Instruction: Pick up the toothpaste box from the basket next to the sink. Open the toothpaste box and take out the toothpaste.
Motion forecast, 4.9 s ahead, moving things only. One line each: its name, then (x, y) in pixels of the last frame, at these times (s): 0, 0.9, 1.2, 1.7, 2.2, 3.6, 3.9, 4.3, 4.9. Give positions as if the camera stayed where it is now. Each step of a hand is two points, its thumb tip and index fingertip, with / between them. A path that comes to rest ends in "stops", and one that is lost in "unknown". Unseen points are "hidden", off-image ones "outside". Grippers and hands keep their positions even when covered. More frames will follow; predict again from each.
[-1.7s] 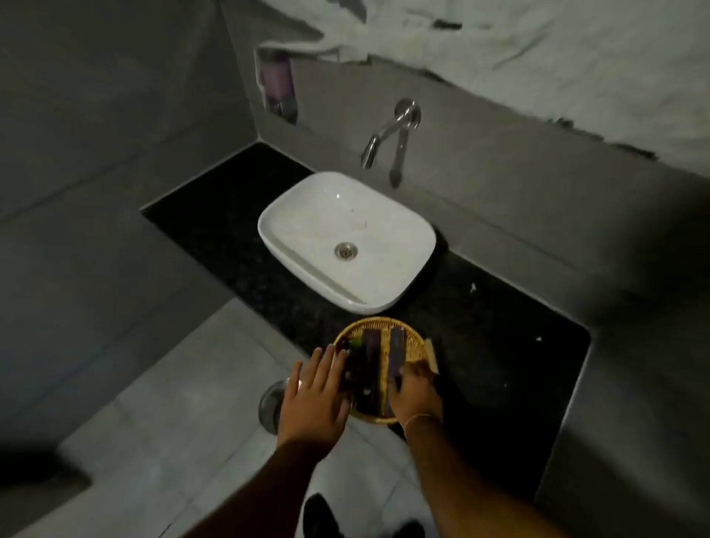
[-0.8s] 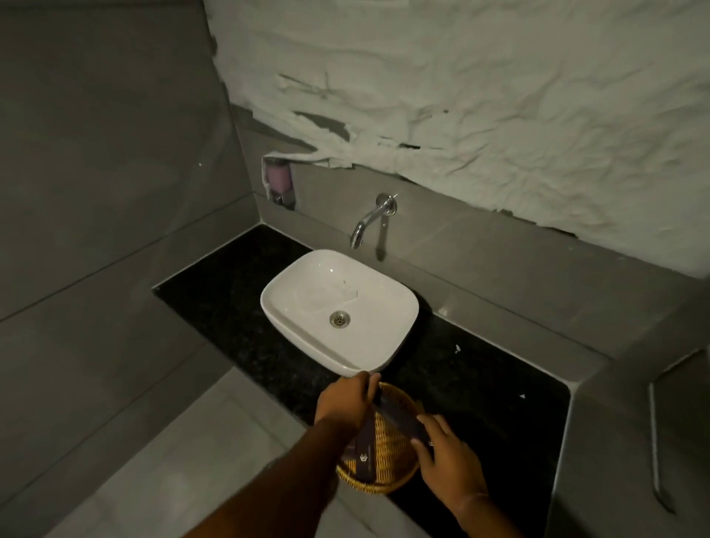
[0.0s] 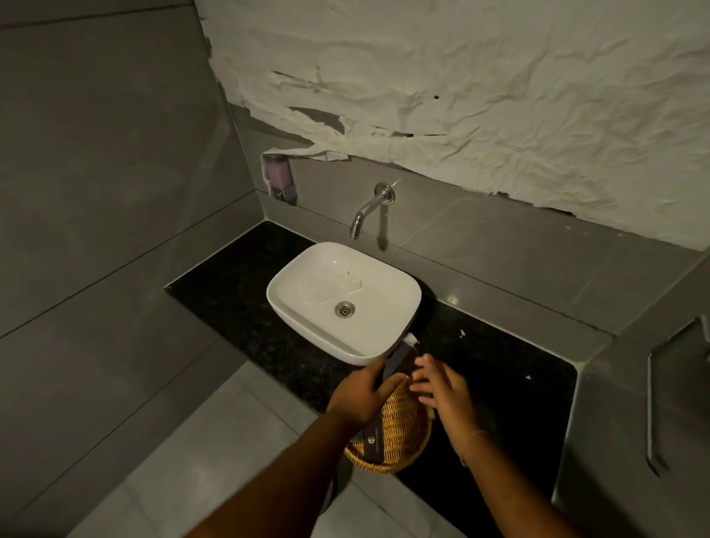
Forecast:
long dark toothpaste box: (397, 364) (408, 409) (406, 401) (406, 371) (377, 354) (391, 332) (399, 342) (405, 353) (401, 356)
left hand: (404, 372)/(397, 363) (392, 404)/(392, 378) (417, 391)/(430, 355) (423, 372)/(406, 358) (392, 342)/(377, 337) (405, 327)/(391, 323) (409, 349)/(403, 329) (420, 356)/(408, 331) (419, 358)/(411, 337)
right hand: (425, 359)/(414, 367) (403, 403)/(399, 403) (402, 425)/(391, 427) (394, 402)/(383, 403) (412, 392)/(396, 388) (405, 385)/(386, 384) (412, 378)/(390, 370) (393, 376)/(374, 377) (398, 372)/(379, 371)

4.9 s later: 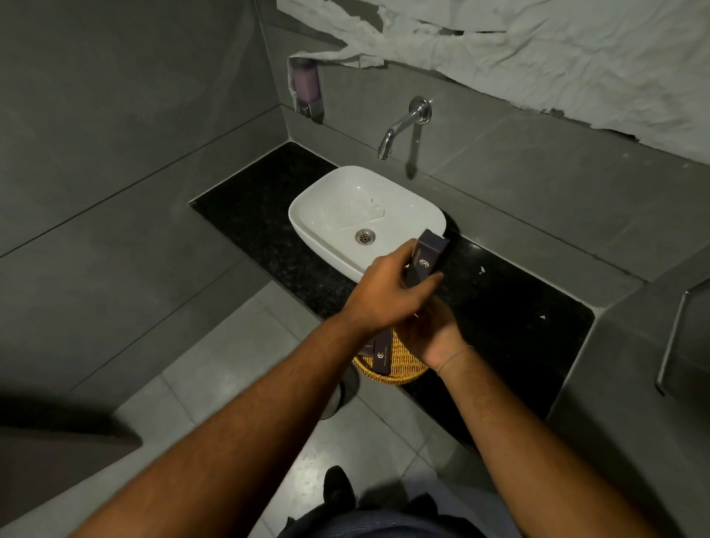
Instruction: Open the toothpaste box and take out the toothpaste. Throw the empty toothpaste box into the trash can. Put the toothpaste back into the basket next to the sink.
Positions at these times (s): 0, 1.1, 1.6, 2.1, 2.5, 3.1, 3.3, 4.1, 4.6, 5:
long dark toothpaste box: (419, 273) (380, 251) (385, 241) (398, 237) (412, 234) (316, 279) (289, 350) (319, 382) stops
white toothbrush: hidden hidden hidden hidden (423, 301) (416, 317) (408, 325) (366, 385) (393, 346) (399, 324)
small blue and white toothpaste tube: hidden hidden hidden hidden (439, 313) (431, 374) (423, 380) (423, 374) (424, 371) (424, 363)
left hand: (440, 269)/(434, 250) (386, 222)/(382, 226) (397, 214)/(392, 217) (417, 219)/(408, 218) (430, 223)/(424, 216) (310, 258)/(312, 260) (287, 329)/(280, 333) (288, 339)/(293, 337) (381, 350)/(384, 362) (393, 333)/(393, 340)
right hand: (414, 291)/(395, 289) (422, 297)/(407, 288) (427, 289)/(409, 297) (415, 294)/(407, 299) (422, 290)/(409, 291) (420, 329)/(423, 340) (414, 334)/(416, 345) (389, 371)/(386, 382) (412, 324)/(409, 331) (416, 347)/(411, 349)

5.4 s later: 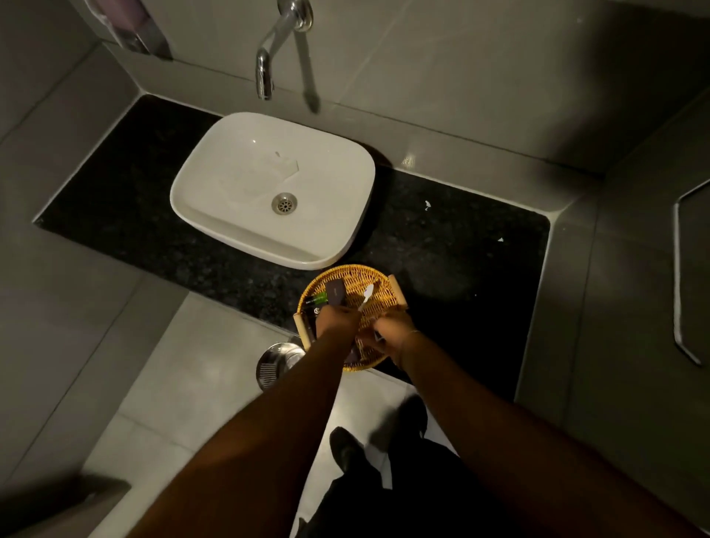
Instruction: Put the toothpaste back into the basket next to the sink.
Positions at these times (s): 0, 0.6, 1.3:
small blue and white toothpaste tube: (387, 331) (378, 312) (375, 313)
left hand: (359, 312)/(355, 317) (372, 305)/(368, 311) (367, 305)/(366, 307)
right hand: (372, 322)/(377, 315) (375, 327)/(384, 322) (384, 311)/(398, 323)

